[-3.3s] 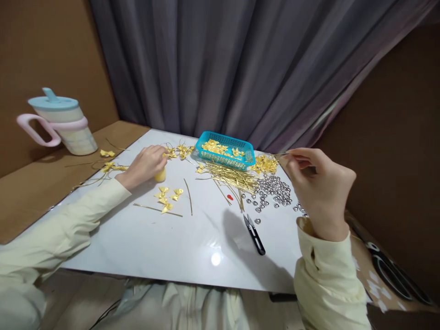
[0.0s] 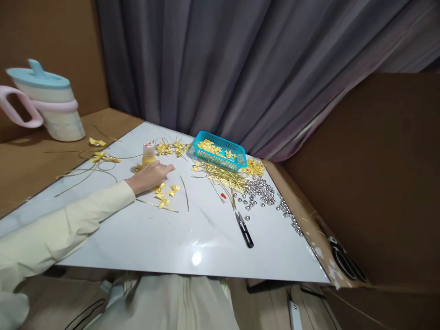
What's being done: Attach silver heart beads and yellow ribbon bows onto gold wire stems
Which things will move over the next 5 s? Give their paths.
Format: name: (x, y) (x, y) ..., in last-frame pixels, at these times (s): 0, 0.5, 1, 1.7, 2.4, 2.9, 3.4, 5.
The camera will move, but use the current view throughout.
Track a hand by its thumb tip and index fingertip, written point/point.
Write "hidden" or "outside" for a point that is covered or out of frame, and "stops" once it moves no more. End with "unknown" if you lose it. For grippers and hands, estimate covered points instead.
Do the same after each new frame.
thin yellow sewing thread: hidden hidden hidden (188, 179) (202, 173) (195, 175) (216, 176) (280, 155)
left hand: (171, 175)/(171, 173) (164, 173)/(168, 175) (184, 181)/(197, 161) (179, 176)/(165, 185) (187, 171)/(181, 178) unknown

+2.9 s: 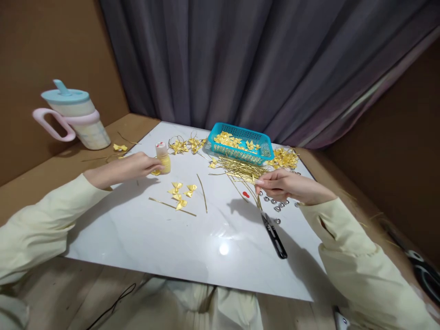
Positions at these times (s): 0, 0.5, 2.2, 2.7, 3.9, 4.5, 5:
thin yellow sewing thread: (210, 175) (233, 175) (325, 143) (317, 140) (237, 158) (220, 155) (218, 139)
right hand: (254, 184)/(258, 193) (228, 174)/(237, 181) (366, 113)/(360, 112) (357, 140)/(358, 139) (246, 200)/(247, 203) (235, 205)/(234, 207) (212, 174)/(214, 163)

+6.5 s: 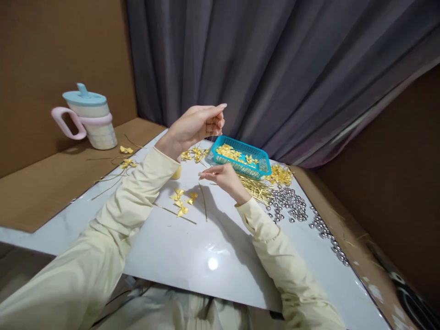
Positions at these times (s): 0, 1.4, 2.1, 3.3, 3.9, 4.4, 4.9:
thin yellow sewing thread: (212, 149) (240, 145) (240, 148) (235, 147) (228, 140) (243, 137) (263, 140)
left hand: (225, 105)/(221, 118) (253, 142)/(236, 154) (254, 140)/(234, 157) (239, 120)/(235, 147) (219, 156)/(210, 158) (182, 155)/(183, 160) (179, 158)/(180, 157)
right hand: (199, 174)/(198, 178) (234, 147)/(225, 149) (239, 149)/(230, 160) (239, 148)/(234, 153) (239, 131)/(237, 134) (269, 127)/(266, 130) (314, 133)/(308, 130)

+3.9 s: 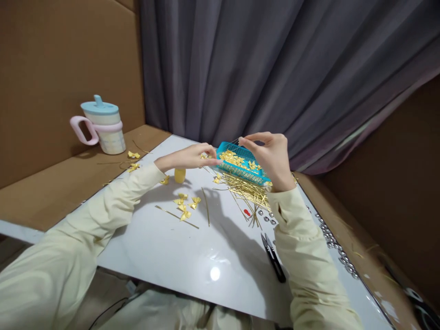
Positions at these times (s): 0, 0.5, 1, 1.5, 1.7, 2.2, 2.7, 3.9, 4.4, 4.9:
thin yellow sewing thread: (230, 147) (245, 144) (265, 147) (257, 156) (260, 155) (269, 161) (245, 177) (235, 190) (268, 199) (288, 219)
left hand: (222, 162)/(213, 163) (187, 160)/(187, 165) (184, 163)/(184, 162) (265, 171)/(263, 163) (274, 168)/(270, 180) (217, 173)/(213, 181) (199, 169)/(191, 178) (183, 177)/(185, 183) (202, 191)/(207, 188) (301, 216)/(276, 229)
right hand: (241, 138)/(239, 141) (270, 135)/(267, 137) (314, 140)/(308, 138) (261, 151)/(259, 156) (268, 145)/(264, 151) (299, 155)/(293, 161) (296, 186)/(296, 192) (285, 201)/(283, 201) (285, 204)/(283, 205) (291, 221)/(286, 225)

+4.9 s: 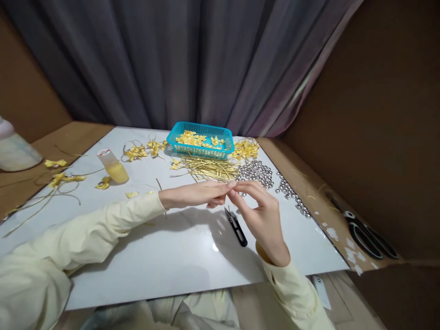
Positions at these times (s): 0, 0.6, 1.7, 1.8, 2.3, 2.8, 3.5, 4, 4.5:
thin yellow sewing thread: (230, 189) (230, 197) (232, 204) (232, 204) (231, 203) (229, 204) (229, 208) stops
left hand: (239, 182)/(221, 202) (237, 197)/(219, 209) (236, 203)/(227, 216) (235, 203)/(225, 216) (235, 204)/(227, 215) (233, 205)/(228, 218) (229, 211)/(226, 222) (228, 214)/(224, 225) (231, 220)/(225, 223)
right hand: (233, 190)/(229, 195) (236, 205)/(229, 196) (237, 206)/(234, 210) (237, 208)/(234, 212) (237, 212)/(231, 205) (235, 209)/(227, 206) (234, 216)/(228, 211) (233, 215)/(225, 214) (235, 214)/(228, 214)

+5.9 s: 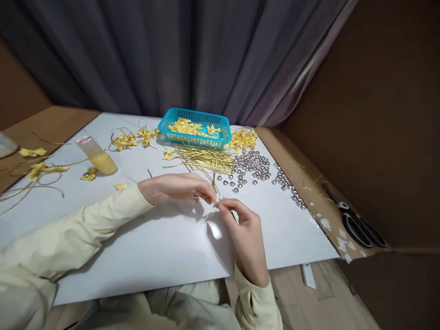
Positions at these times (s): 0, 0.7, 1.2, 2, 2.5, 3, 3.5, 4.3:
thin yellow sewing thread: (215, 203) (200, 187) (168, 166) (178, 129) hidden hidden hidden hidden
left hand: (214, 195)/(215, 203) (201, 165)/(194, 168) (144, 119)/(149, 129) (111, 81)/(151, 93) (194, 164)/(228, 162) (217, 243)/(215, 248) (221, 251)/(218, 258) (259, 231)/(242, 250)
right hand: (221, 205)/(216, 208) (214, 200)/(210, 205) (183, 201)/(186, 203) (202, 164)/(202, 153) (238, 106)/(179, 156) (224, 199)/(209, 209) (267, 201)/(244, 203) (278, 205)/(258, 201)

